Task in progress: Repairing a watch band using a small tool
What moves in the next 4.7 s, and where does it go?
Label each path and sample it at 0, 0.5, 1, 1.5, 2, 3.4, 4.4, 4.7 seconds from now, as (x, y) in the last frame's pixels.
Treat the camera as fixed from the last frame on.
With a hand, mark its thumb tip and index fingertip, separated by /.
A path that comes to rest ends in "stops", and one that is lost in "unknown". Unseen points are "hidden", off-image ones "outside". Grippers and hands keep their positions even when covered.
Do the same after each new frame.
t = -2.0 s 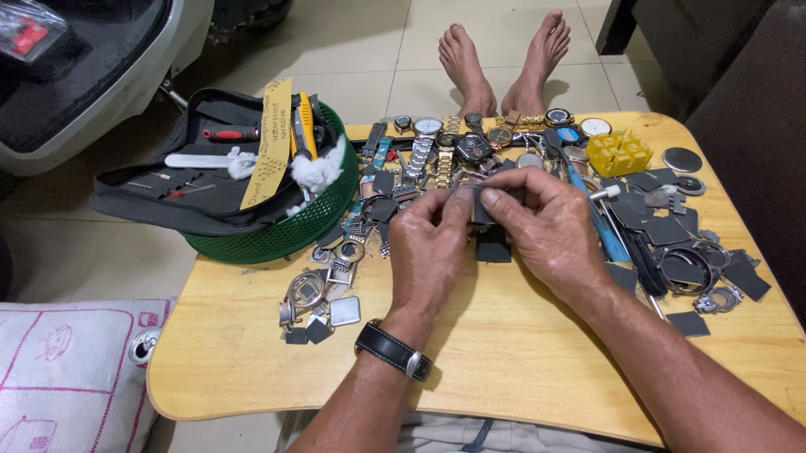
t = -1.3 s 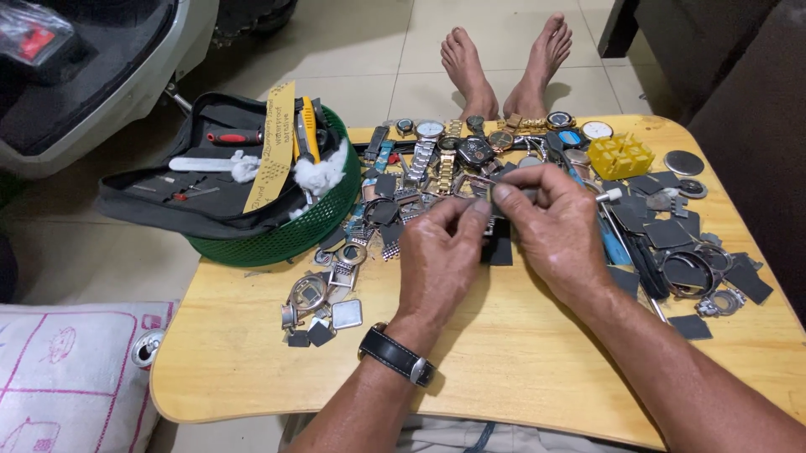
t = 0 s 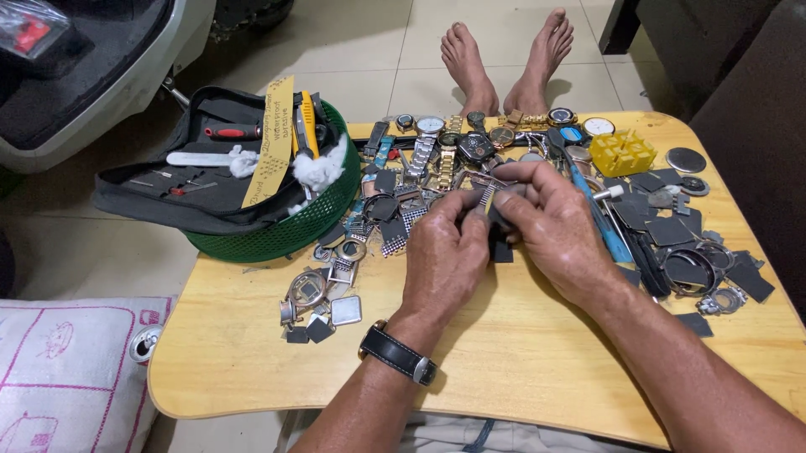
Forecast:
small folded dark sandpaper piece: (500, 211) (485, 203) (520, 188) (523, 187) (523, 188) (526, 191) (508, 193) (515, 185)
short silver watch band piece with clasp: hidden hidden hidden hidden hidden hidden (487, 194) (500, 204)
left hand: (476, 218)/(491, 202) (466, 216)/(466, 180) (428, 178)/(447, 164) (466, 207)/(465, 188) (458, 189)/(454, 171) (494, 170)/(496, 154) (475, 196)/(490, 178) (481, 203)/(485, 185)
right hand: (497, 195)/(497, 173) (486, 196)/(496, 183) (530, 173)/(538, 165) (532, 174)/(542, 164) (535, 173)/(544, 163) (536, 173)/(544, 166) (508, 180)/(511, 167) (520, 172)/(524, 167)

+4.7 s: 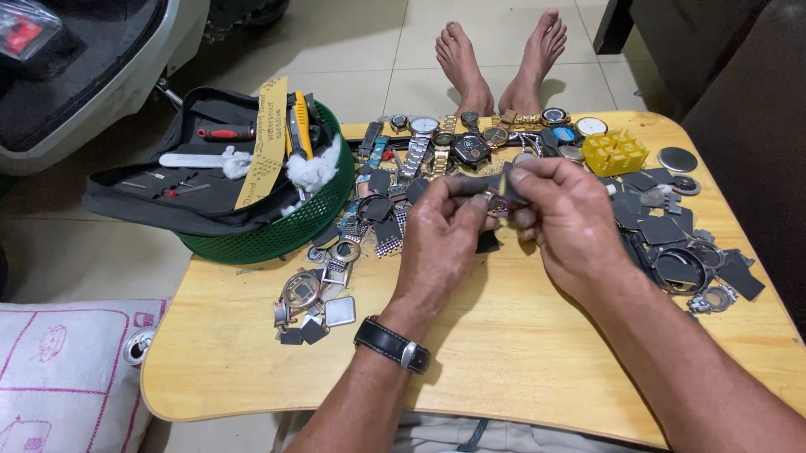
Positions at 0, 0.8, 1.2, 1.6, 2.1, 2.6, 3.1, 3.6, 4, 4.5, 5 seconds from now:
small folded dark sandpaper piece: (511, 185) (512, 191) (495, 200) (507, 189) (509, 191) (498, 195) (492, 202) (492, 200) (497, 197) (512, 190) (507, 191)
left hand: (477, 203)/(481, 186) (503, 220)/(513, 203) (492, 214)/(499, 218) (491, 222)/(505, 219) (491, 220)/(503, 220) (492, 218)/(504, 219) (480, 214)/(493, 216) (484, 215)/(497, 220) (488, 218)/(508, 220) (500, 222)/(513, 217) (502, 217)/(515, 218)
right hand: (516, 172)/(519, 167) (515, 180)/(523, 161) (491, 191)/(512, 164) (506, 179)/(522, 160) (514, 175)/(524, 162) (498, 181)/(521, 156) (486, 191)/(509, 162) (487, 189)/(514, 160) (488, 185)/(515, 159) (516, 172)/(540, 149) (510, 172)/(530, 151)

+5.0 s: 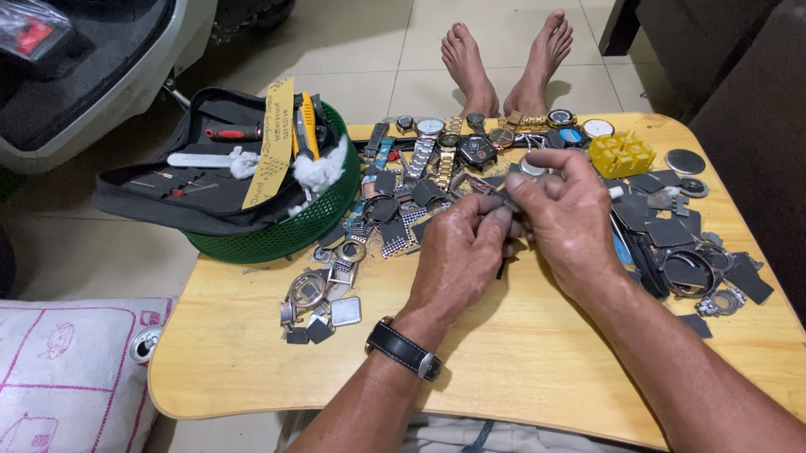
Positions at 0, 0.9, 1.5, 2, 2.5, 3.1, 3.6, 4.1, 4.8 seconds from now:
small folded dark sandpaper piece: (511, 193) (512, 191) (516, 194) (499, 198) (506, 198) (499, 200) (505, 195) (497, 199) (498, 202)
short silver watch band piece with clasp: (509, 208) (503, 208) (511, 208) (496, 210) (498, 208) (492, 206) (500, 207) (490, 206) (491, 206)
left hand: (506, 219)/(519, 219) (493, 220)/(509, 224) (504, 220)/(513, 219) (489, 217)/(503, 227) (487, 211)/(504, 219) stops
right hand: (514, 174)/(534, 152) (513, 171)/(533, 157) (521, 176)/(547, 152) (494, 186)/(518, 163) (506, 180)/(513, 169) (502, 186)/(523, 155) (509, 181)/(514, 160) (497, 187)/(511, 172) (498, 191)/(516, 160)

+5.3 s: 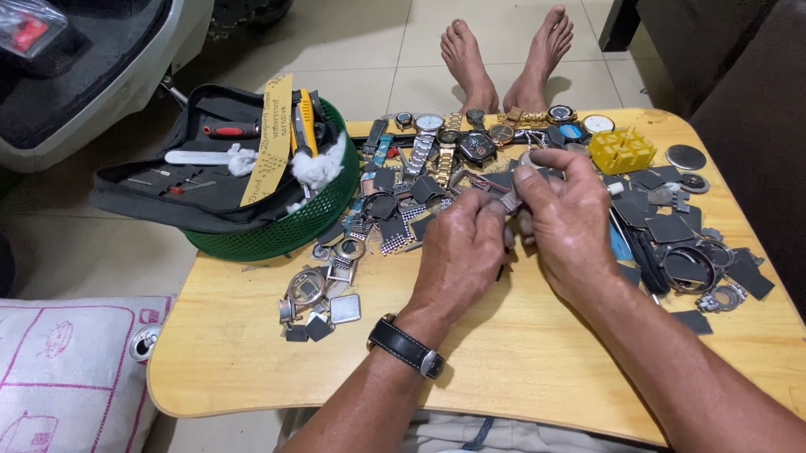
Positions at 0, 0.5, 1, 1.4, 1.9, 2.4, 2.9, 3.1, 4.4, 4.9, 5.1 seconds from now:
small folded dark sandpaper piece: (519, 189) (509, 191) (506, 192) (520, 188) (511, 190) (508, 195) (535, 178) (528, 184) (507, 195) (510, 197) (501, 196)
short silver watch band piece with clasp: (509, 203) (502, 205) (498, 203) (508, 203) (496, 206) (494, 205) (493, 191) (509, 193) (500, 208) (501, 217) (496, 209)
left hand: (490, 210)/(507, 216) (490, 211)/(511, 216) (486, 208)/(505, 213) (506, 210)/(513, 213) (505, 215)/(508, 218) (496, 214)/(508, 213) (498, 198)/(481, 190) (502, 196)/(513, 225) (493, 214)/(511, 203) (515, 221)/(516, 223) (502, 217)/(510, 228)
right hand: (525, 171)/(537, 154) (510, 174)/(531, 151) (511, 179)/(529, 155) (522, 170)/(538, 164) (509, 182)/(526, 161) (500, 185)/(517, 164) (541, 160)/(542, 151) (533, 163)/(536, 156) (504, 177)/(536, 149) (510, 169)/(535, 157) (502, 180)/(521, 169)

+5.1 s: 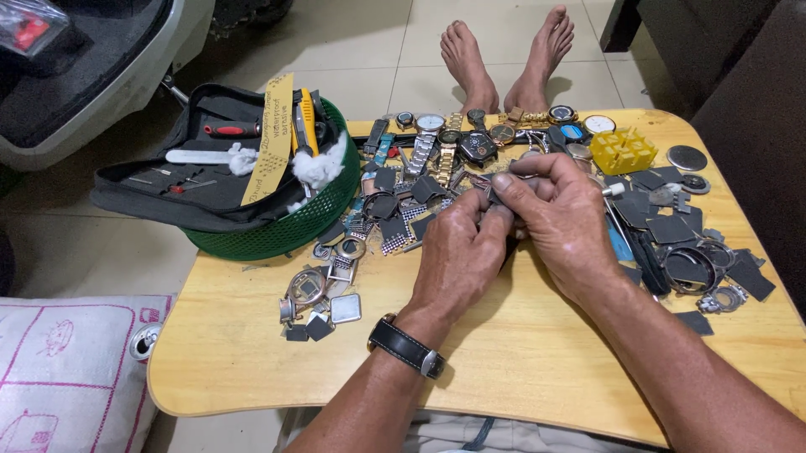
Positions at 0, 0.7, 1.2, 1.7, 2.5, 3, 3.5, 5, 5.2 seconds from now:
small folded dark sandpaper piece: (500, 195) (513, 186) (515, 187) (512, 190) (504, 198) (509, 195) (512, 191) (498, 197) (505, 198)
short silver watch band piece with clasp: (495, 208) (512, 204) (510, 206) (511, 206) (499, 211) (500, 206) (507, 205) (496, 208) (502, 213)
right hand: (501, 179)/(520, 167) (520, 167)/(532, 165) (515, 168)/(531, 160) (520, 174)/(532, 164) (509, 182)/(530, 157) (514, 176)/(525, 165) (517, 170)/(532, 160) (499, 181)/(509, 179) (508, 177)/(520, 163)

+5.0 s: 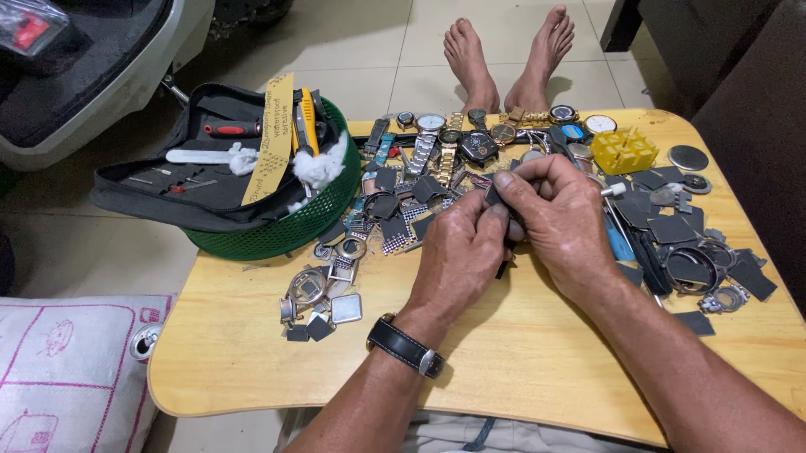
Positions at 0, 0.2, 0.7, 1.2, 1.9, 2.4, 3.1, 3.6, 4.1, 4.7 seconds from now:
small folded dark sandpaper piece: (499, 196) (505, 198) (515, 189) (507, 194) (503, 205) (510, 185) (517, 188) (505, 194) stops
short silver watch band piece with clasp: (496, 208) (502, 213) (511, 204) (500, 203) (490, 201) (506, 205) (516, 208) (500, 205) (499, 205) (496, 211)
left hand: (500, 213)/(515, 228) (506, 222)/(517, 220) (505, 219)/(519, 213) (494, 211)/(510, 210) (488, 210)/(509, 211) (504, 215)/(518, 215) (517, 222)/(528, 218) (504, 210)/(515, 206) (504, 208)/(516, 211) (500, 216)/(517, 221)
right hand: (500, 180)/(510, 179) (508, 176)/(520, 162) (523, 176)/(520, 155) (513, 179)/(513, 159) (498, 189)/(492, 172) (522, 175)/(521, 154) (521, 167)/(534, 149) (510, 177)/(526, 152) (506, 177)/(519, 161) (504, 180)/(524, 159)

